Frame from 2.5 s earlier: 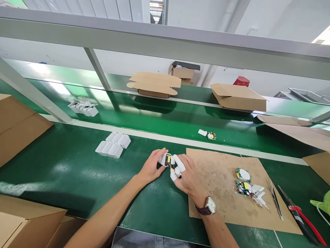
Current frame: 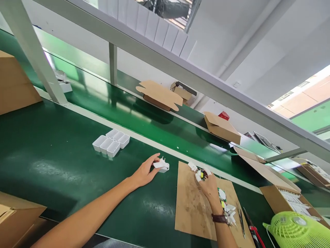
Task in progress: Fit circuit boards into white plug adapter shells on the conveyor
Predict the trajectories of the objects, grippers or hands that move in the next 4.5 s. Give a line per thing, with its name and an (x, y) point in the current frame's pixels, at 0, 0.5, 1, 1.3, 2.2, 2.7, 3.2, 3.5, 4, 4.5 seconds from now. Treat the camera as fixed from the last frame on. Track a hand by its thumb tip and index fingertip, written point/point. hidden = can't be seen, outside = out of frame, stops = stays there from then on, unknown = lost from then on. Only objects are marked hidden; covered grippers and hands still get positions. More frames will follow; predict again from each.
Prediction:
white adapter shell: (162, 168) (161, 169) (161, 170) (162, 170) (160, 171) (159, 170) (165, 171) (164, 171) (159, 161) (177, 162)
circuit board with white plug cap: (162, 164) (161, 164) (160, 167) (162, 165) (158, 168) (157, 167) (159, 162) (159, 160) (160, 156) (179, 156)
circuit board with white plug cap: (201, 174) (202, 184) stops
left hand: (158, 166)/(160, 154) (155, 164)/(157, 151) (160, 171)/(155, 149) (161, 173)/(156, 150) (158, 170)/(160, 159) (159, 170)/(160, 158) (166, 178)/(165, 163) (166, 179)/(165, 163) (160, 165)/(159, 150) (175, 168)/(177, 151)
right hand: (197, 172)/(199, 167) (168, 172)/(164, 162) (165, 174)/(162, 166) (164, 176)/(161, 167) (163, 175)/(160, 167) (162, 175)/(159, 168) (167, 168)/(160, 169) (167, 168)/(160, 168) (160, 180)/(156, 178) (146, 190)/(148, 187)

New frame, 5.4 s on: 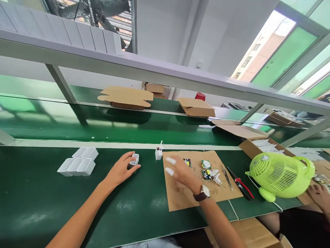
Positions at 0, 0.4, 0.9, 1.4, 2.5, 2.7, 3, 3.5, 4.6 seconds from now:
white adapter shell: (134, 159) (135, 164) (139, 169) (138, 167) (137, 167) (137, 167) (138, 168) (142, 169) (143, 168)
circuit board with white plug cap: (187, 163) (186, 168) (184, 167) (144, 162) (143, 164) (143, 164) (143, 164) (146, 166) (140, 165)
left hand: (137, 164)/(136, 161) (138, 169)/(139, 162) (141, 177)/(140, 158) (140, 174)/(136, 154) (141, 172)/(141, 156) (141, 172)/(141, 156) (141, 172)/(141, 156) (144, 177)/(144, 158) (142, 171)/(137, 153)
right hand: (167, 170)/(165, 161) (189, 166)/(189, 165) (186, 171)/(182, 162) (150, 167)/(147, 155) (150, 171)/(147, 157) (150, 171)/(147, 157) (151, 171)/(147, 157) (147, 175)/(145, 161) (147, 171)/(140, 166)

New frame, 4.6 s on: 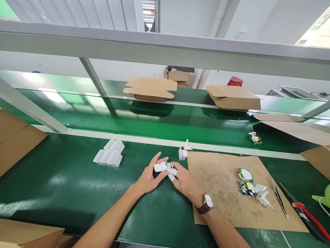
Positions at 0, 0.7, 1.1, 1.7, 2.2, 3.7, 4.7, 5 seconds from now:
white adapter shell: (166, 169) (164, 171) (165, 170) (166, 169) (162, 159) (177, 152) stops
circuit board with white plug cap: (163, 166) (160, 169) (160, 168) (162, 160) (164, 155) (178, 146) stops
white adapter shell: (115, 159) (115, 159) (115, 159) (115, 159) (115, 159) (130, 150) (129, 159) (131, 160)
left hand: (165, 172)/(160, 151) (162, 170)/(160, 154) (161, 171)/(161, 155) (172, 178)/(165, 158) (166, 165)/(161, 148) (132, 149)/(121, 144) (127, 161)/(120, 148) (135, 165)/(135, 166)
right hand: (171, 172)/(163, 166) (168, 174)/(164, 166) (167, 175)/(166, 163) (172, 164)/(165, 167) (180, 163)/(177, 157) (183, 164)/(183, 153) (183, 165)/(181, 154) (186, 162)/(183, 151)

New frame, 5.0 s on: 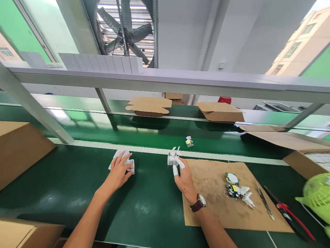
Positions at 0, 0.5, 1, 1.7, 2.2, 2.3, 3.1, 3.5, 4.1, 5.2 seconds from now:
white adapter shell: (130, 166) (158, 172) (156, 173) (157, 175) (156, 174) (156, 175) (155, 175) (154, 174) (154, 169) (155, 170)
circuit board with white plug cap: (189, 142) (189, 142) (175, 142) (182, 177) (182, 180) (183, 181) (181, 181) (152, 166) (157, 163) (160, 164)
left hand: (132, 171)/(132, 172) (160, 177)/(160, 168) (161, 182)/(161, 161) (161, 181)/(161, 164) (160, 182)/(161, 165) (160, 181)/(161, 165) (160, 182)/(160, 165) (157, 182)/(157, 162) (156, 176)/(155, 159) (157, 176)/(157, 160)
right hand: (177, 166)/(174, 156) (196, 156)/(197, 149) (180, 143)/(180, 140) (196, 187)/(192, 172) (200, 192)/(194, 175) (202, 194)/(194, 177) (198, 191)/(191, 175) (170, 175)/(165, 162) (166, 177)/(163, 163) (166, 178)/(163, 163)

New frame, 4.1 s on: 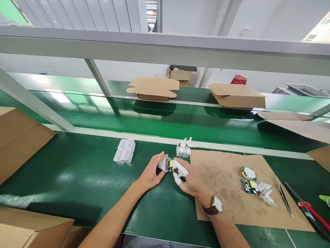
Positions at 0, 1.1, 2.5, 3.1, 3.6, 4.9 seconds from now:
circuit board with white plug cap: (172, 165) (172, 165) (172, 168) (161, 160) stops
left hand: (165, 169)/(164, 152) (166, 169)/(165, 153) (169, 173)/(169, 156) (165, 163)/(162, 149) (166, 167)/(157, 147) (160, 163)/(161, 153)
right hand: (177, 171)/(174, 158) (176, 172)/(174, 158) (173, 174)/(172, 158) (170, 172)/(164, 164) (170, 168)/(163, 165) (170, 171)/(165, 162)

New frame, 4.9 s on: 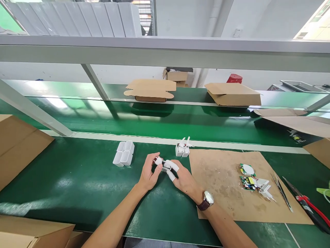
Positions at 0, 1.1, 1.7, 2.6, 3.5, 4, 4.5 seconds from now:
white adapter shell: (165, 166) (167, 169) (168, 169) (174, 151) stops
circuit board with white plug cap: (160, 162) (169, 160) (171, 152) (172, 144) stops
white adapter shell: (126, 158) (126, 158) (126, 158) (126, 158) (164, 159) (165, 163) (165, 164)
circuit board with white plug cap: (247, 169) (247, 169) (247, 169) (247, 169) (247, 169) (249, 170) (229, 172)
left hand: (160, 164)/(160, 154) (173, 180)/(161, 152) (170, 175)/(162, 159) (172, 155)/(167, 141) (168, 164)/(162, 166) (169, 171)/(167, 164) (168, 171)/(167, 164)
right hand: (169, 172)/(164, 163) (172, 169)/(168, 163) (169, 167)/(163, 165) (191, 153)/(192, 145) (210, 157)/(210, 145) (253, 172)/(250, 169) unknown

